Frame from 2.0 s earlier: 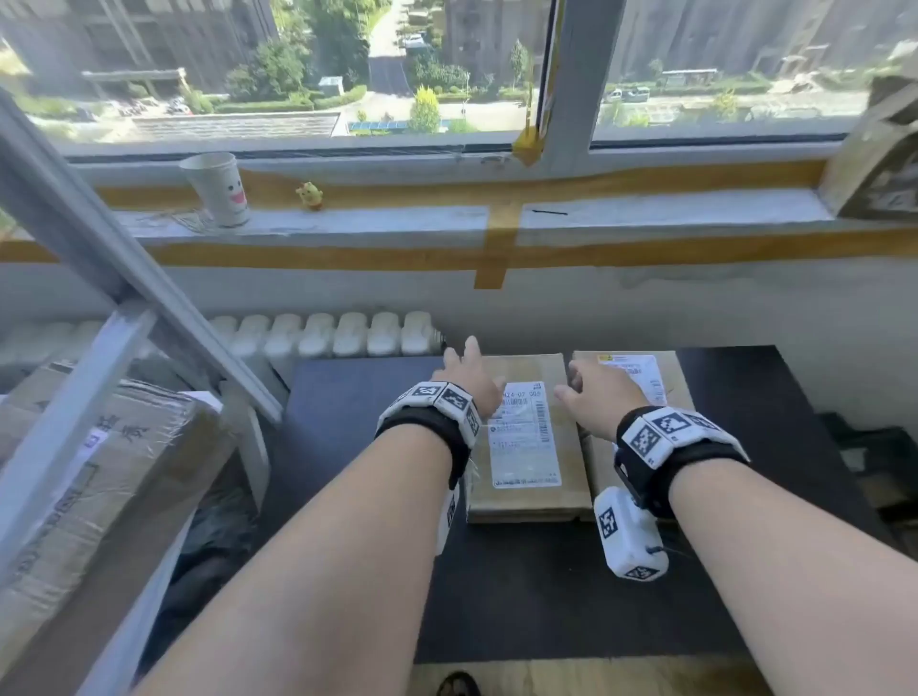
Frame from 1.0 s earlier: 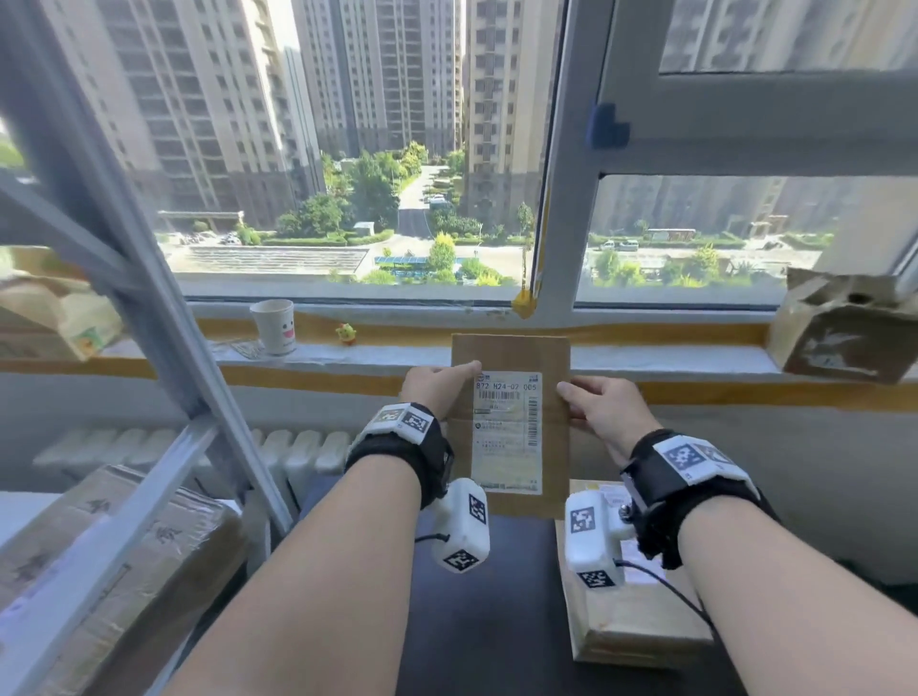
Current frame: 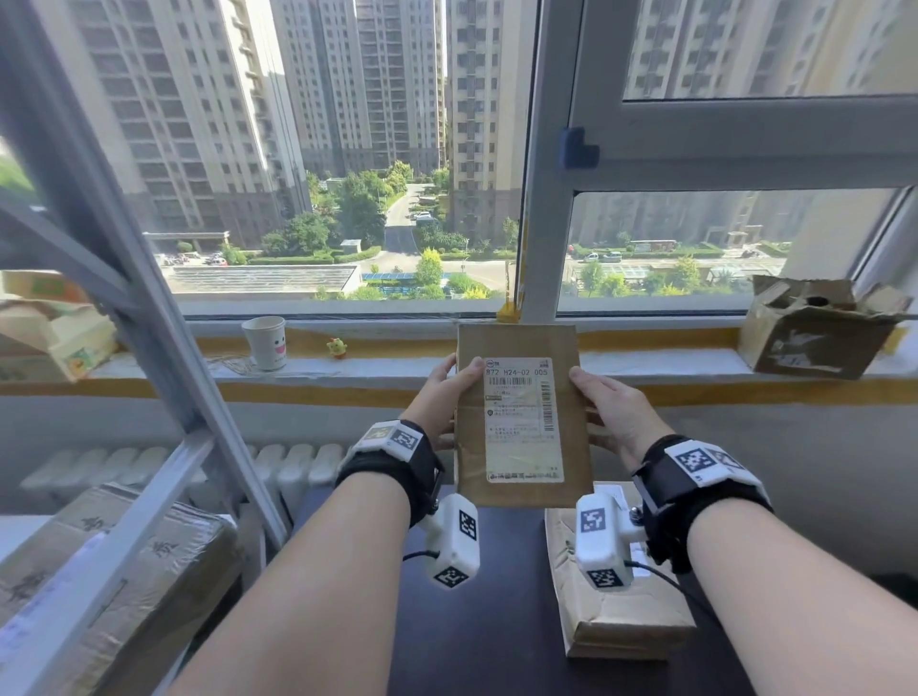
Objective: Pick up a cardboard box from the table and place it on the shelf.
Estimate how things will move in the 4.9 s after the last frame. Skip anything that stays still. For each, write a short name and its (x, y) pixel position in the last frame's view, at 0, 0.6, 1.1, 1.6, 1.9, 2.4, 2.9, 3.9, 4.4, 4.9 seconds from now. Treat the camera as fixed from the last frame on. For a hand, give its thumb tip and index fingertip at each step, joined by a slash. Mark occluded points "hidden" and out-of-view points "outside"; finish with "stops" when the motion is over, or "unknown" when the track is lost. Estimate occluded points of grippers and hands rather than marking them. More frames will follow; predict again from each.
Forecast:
cardboard box with long white label: (522, 415) (514, 467) (512, 667) outside outside hidden hidden hidden hidden outside
left hand: (484, 359)/(464, 358) (475, 411)/(495, 436) (440, 575)/(479, 615) outside unknown
right hand: (567, 366)/(563, 378) (559, 429)/(545, 461) (584, 621)/(566, 652) outside unknown

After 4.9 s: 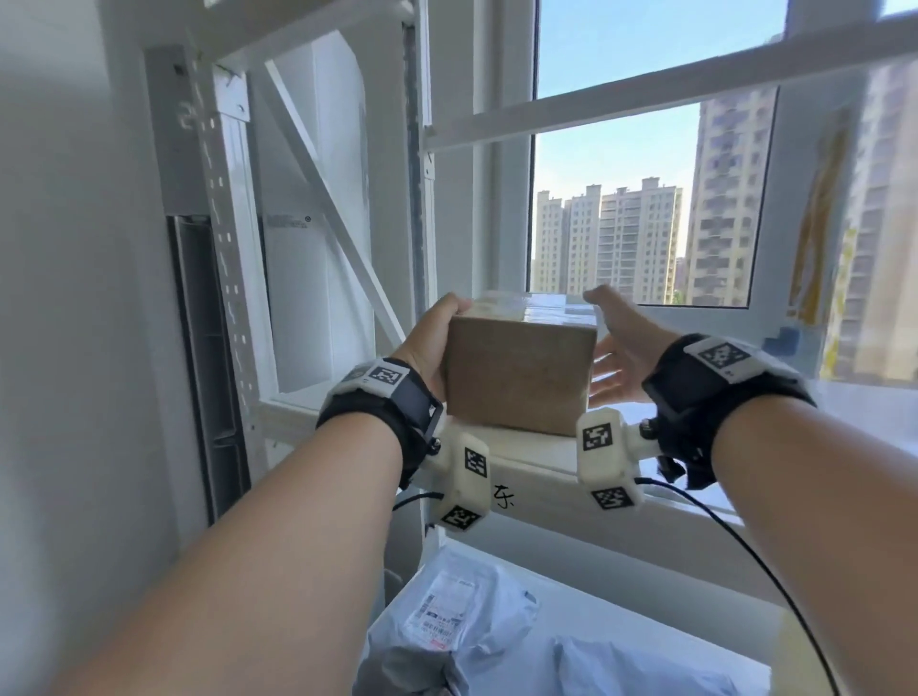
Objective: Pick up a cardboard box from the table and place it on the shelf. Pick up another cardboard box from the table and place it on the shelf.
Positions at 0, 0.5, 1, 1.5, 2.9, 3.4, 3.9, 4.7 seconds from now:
left hand: (475, 304)/(499, 322) (441, 291)/(452, 323) (630, 332)/(629, 312) outside unknown
right hand: (573, 297)/(572, 352) (566, 311)/(575, 346) (764, 372)/(799, 427) unknown

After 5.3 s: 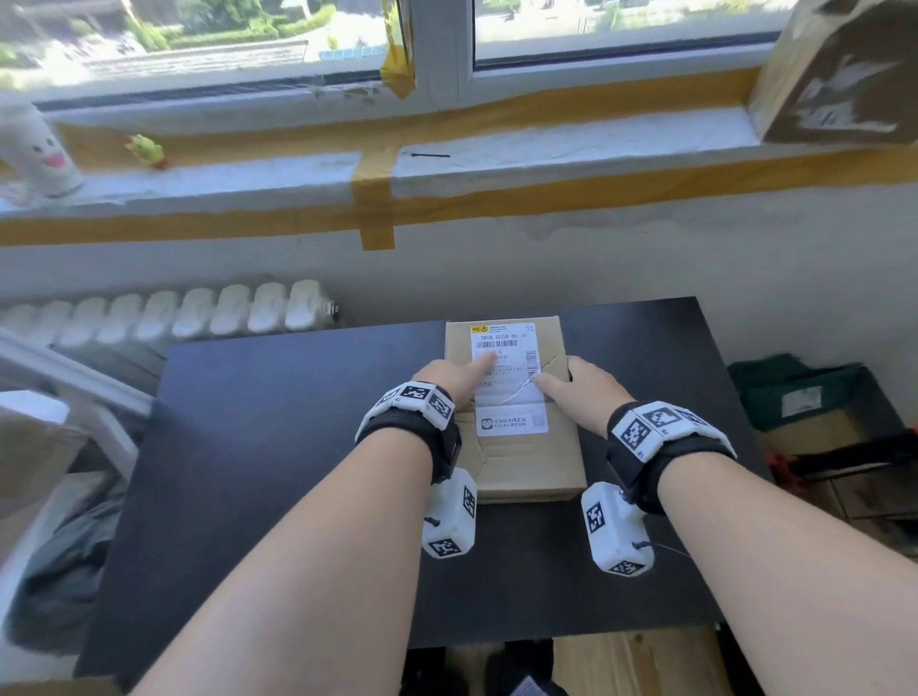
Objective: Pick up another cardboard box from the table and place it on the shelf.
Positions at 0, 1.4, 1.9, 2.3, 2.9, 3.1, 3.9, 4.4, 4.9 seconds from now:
cardboard box with yellow-marked white label: (514, 409) (456, 352) (408, 409) (386, 481) outside outside hidden hidden hidden
left hand: (495, 352)/(465, 385) (393, 236)/(388, 296) (329, 289)/(365, 344) (285, 368)/(354, 391) outside outside unknown
right hand: (535, 373)/(547, 376) (498, 257)/(518, 299) (446, 313)/(481, 344) (424, 396)/(470, 405) outside outside unknown

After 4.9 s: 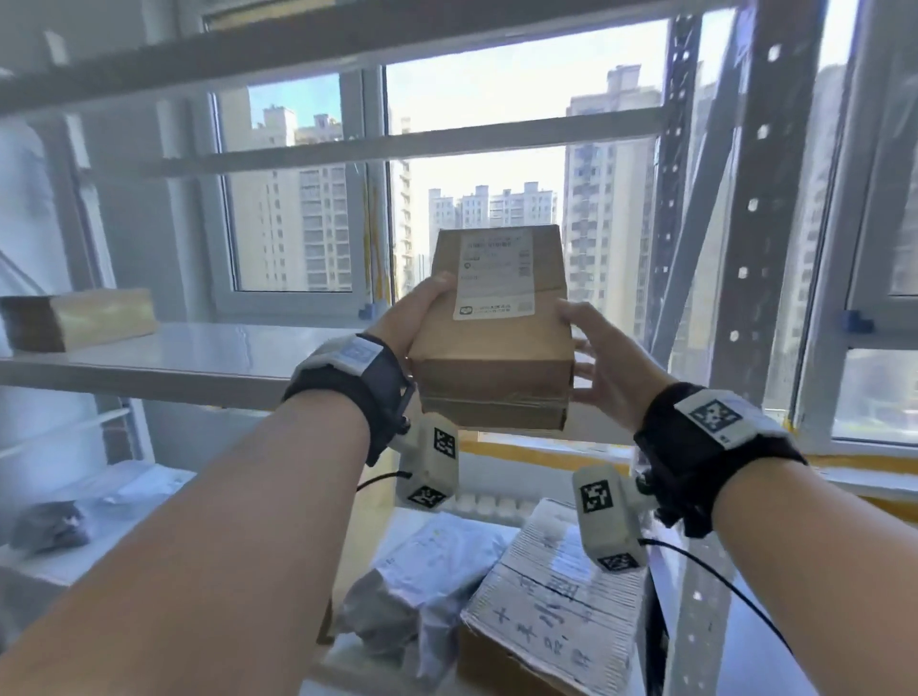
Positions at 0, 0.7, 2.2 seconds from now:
cardboard box with yellow-marked white label: (495, 327) (521, 338) (517, 336)
left hand: (451, 280)/(468, 309) (486, 279)/(512, 310) (462, 342)/(455, 350)
right hand: (554, 308)/(537, 318) (563, 284)/(546, 315) (547, 331)/(577, 358)

